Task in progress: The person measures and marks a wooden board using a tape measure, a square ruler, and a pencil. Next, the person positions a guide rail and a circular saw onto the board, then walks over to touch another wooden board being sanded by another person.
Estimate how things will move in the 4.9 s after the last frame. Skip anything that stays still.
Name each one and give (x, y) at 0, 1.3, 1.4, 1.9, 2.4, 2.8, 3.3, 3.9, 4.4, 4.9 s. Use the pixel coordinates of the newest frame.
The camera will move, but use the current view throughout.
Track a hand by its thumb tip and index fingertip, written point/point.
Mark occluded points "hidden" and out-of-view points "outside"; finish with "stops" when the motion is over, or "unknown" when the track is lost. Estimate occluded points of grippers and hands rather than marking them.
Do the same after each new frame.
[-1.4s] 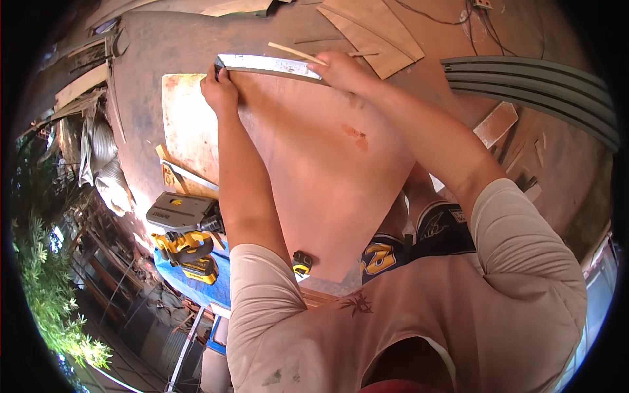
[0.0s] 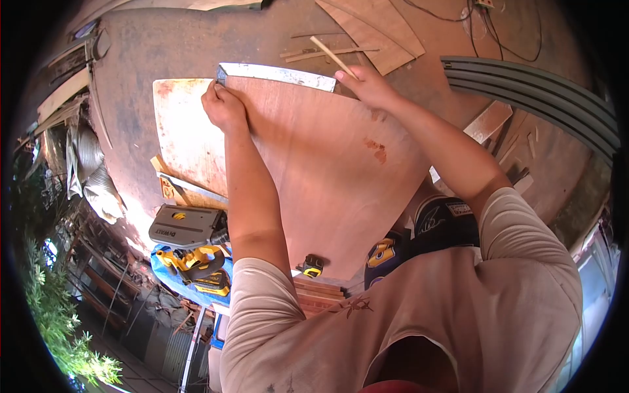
metal try square: hidden (408, 133) (407, 128) (404, 122) (404, 123) (405, 124) (407, 124) (405, 123) (408, 125) (323, 219)
wooden pencil: (334, 58) (452, 140) (449, 135) (446, 132) (443, 131) (441, 132) (443, 133) (442, 133) (445, 135) (338, 198)
right hand: (335, 76)/(342, 85) (452, 158)/(445, 158) (448, 154)/(442, 154) (444, 150)/(437, 152) (442, 149)/(434, 151) (441, 150)/(434, 151) (443, 149)/(437, 153) (442, 150)/(439, 155) (443, 151)/(441, 156) (352, 219)/(356, 218)

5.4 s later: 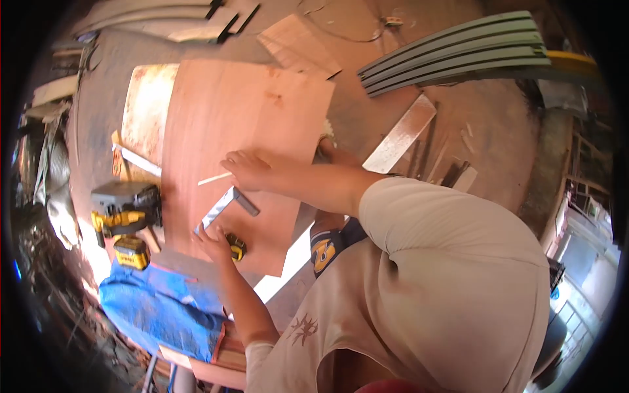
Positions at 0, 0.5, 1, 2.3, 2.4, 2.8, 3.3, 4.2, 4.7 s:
aluminium guide rail with black stripes: (454, 49) (479, 45) outside (256, 101) (255, 102) (255, 100) (249, 97) (234, 100) (233, 100)
left hand: (217, 227)/(199, 224) (312, 181)/(292, 167) (422, 54)/(402, 33) (172, 104)/(166, 118) stops
right hand: (233, 180)/(228, 168) (479, 70)/(489, 80) (471, 15)/(465, 9) (337, 93)/(344, 93) (333, 89)/(339, 91) (332, 85)/(337, 88) (332, 85)/(338, 88) (194, 64)/(192, 60) (195, 63)/(192, 60)

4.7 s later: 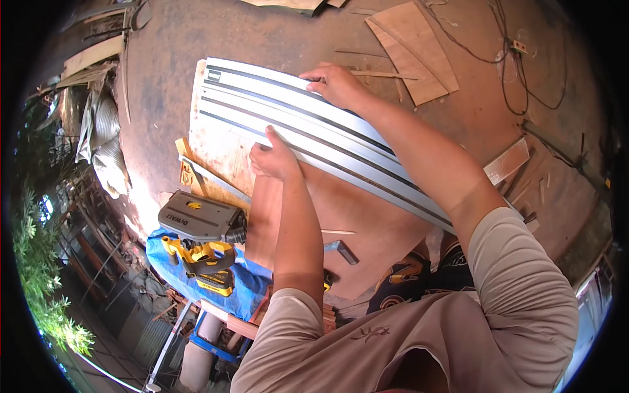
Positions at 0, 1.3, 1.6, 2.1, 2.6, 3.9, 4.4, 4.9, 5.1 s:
aluminium guide rail with black stripes: (356, 144) (380, 155) (387, 158) (396, 163) (395, 163) (394, 161) (391, 159) (398, 163) (400, 166)
right hand: (308, 86)/(302, 78) (405, 133)/(402, 120) (433, 147)/(433, 133) (476, 183)/(477, 170) (477, 181)/(475, 170) (479, 181)/(481, 166) (474, 176)/(478, 162) (472, 176)/(482, 165) (473, 183)/(483, 183)

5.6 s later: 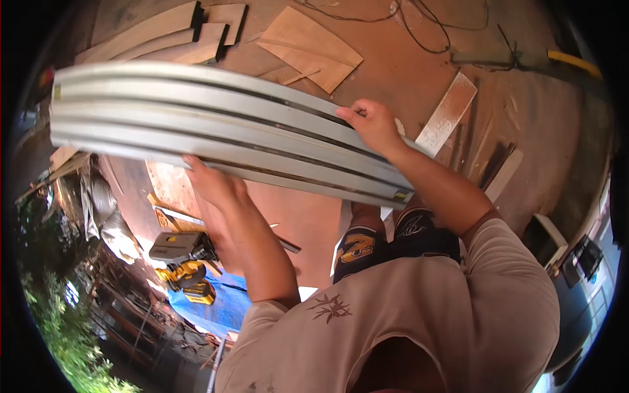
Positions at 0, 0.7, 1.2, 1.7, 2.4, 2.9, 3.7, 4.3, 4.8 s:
aluminium guide rail with black stripes: (231, 126) (312, 156) (310, 179) (278, 159) (251, 158) (251, 155) (245, 157) (255, 156) (270, 154)
left hand: (183, 159)/(193, 148) (290, 106)/(280, 119) (327, 143)/(319, 144) (188, 185)/(176, 196) (184, 169)/(177, 179) stops
right hand: (338, 115)/(350, 119) (467, 98)/(470, 71) (371, 148)/(384, 147) (356, 142)/(369, 142) (329, 138)/(329, 120) (336, 135)/(334, 122) (192, 131)/(187, 127) (206, 131)/(202, 126) (339, 138)/(341, 123)

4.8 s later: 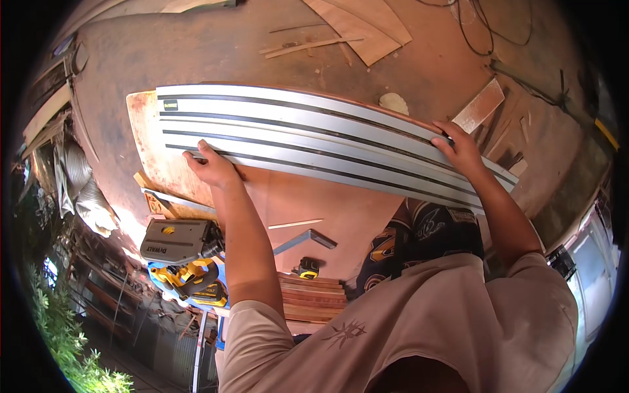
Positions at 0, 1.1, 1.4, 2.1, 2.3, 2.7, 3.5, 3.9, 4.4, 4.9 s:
aluminium guide rail with black stripes: (346, 141) (345, 142) (346, 142) (355, 144) (360, 145) (372, 146) (372, 146) (347, 141) (329, 141) (296, 137)
right hand: (434, 143)/(435, 124) (447, 144)/(442, 130) (447, 143)/(442, 130) (448, 142)/(442, 131) (447, 141)/(441, 131) (446, 141)/(441, 130) (444, 140)/(439, 129) (445, 140)/(441, 128) (446, 142)/(441, 122) (209, 95)/(203, 81)

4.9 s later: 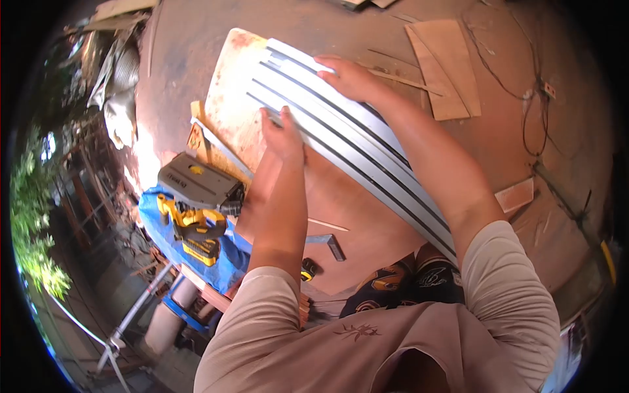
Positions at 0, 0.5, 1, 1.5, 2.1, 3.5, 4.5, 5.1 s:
aluminium guide rail with black stripes: (371, 149) (377, 157) (375, 158) (374, 157) (378, 159) (412, 180) (423, 193) (420, 189)
right hand: (324, 73)/(321, 59) (327, 69)/(324, 61) (332, 73)/(327, 64) (334, 74)/(330, 64) (366, 96)/(360, 83) (412, 135)/(406, 121) (415, 145)/(416, 134) (403, 140)/(405, 121)

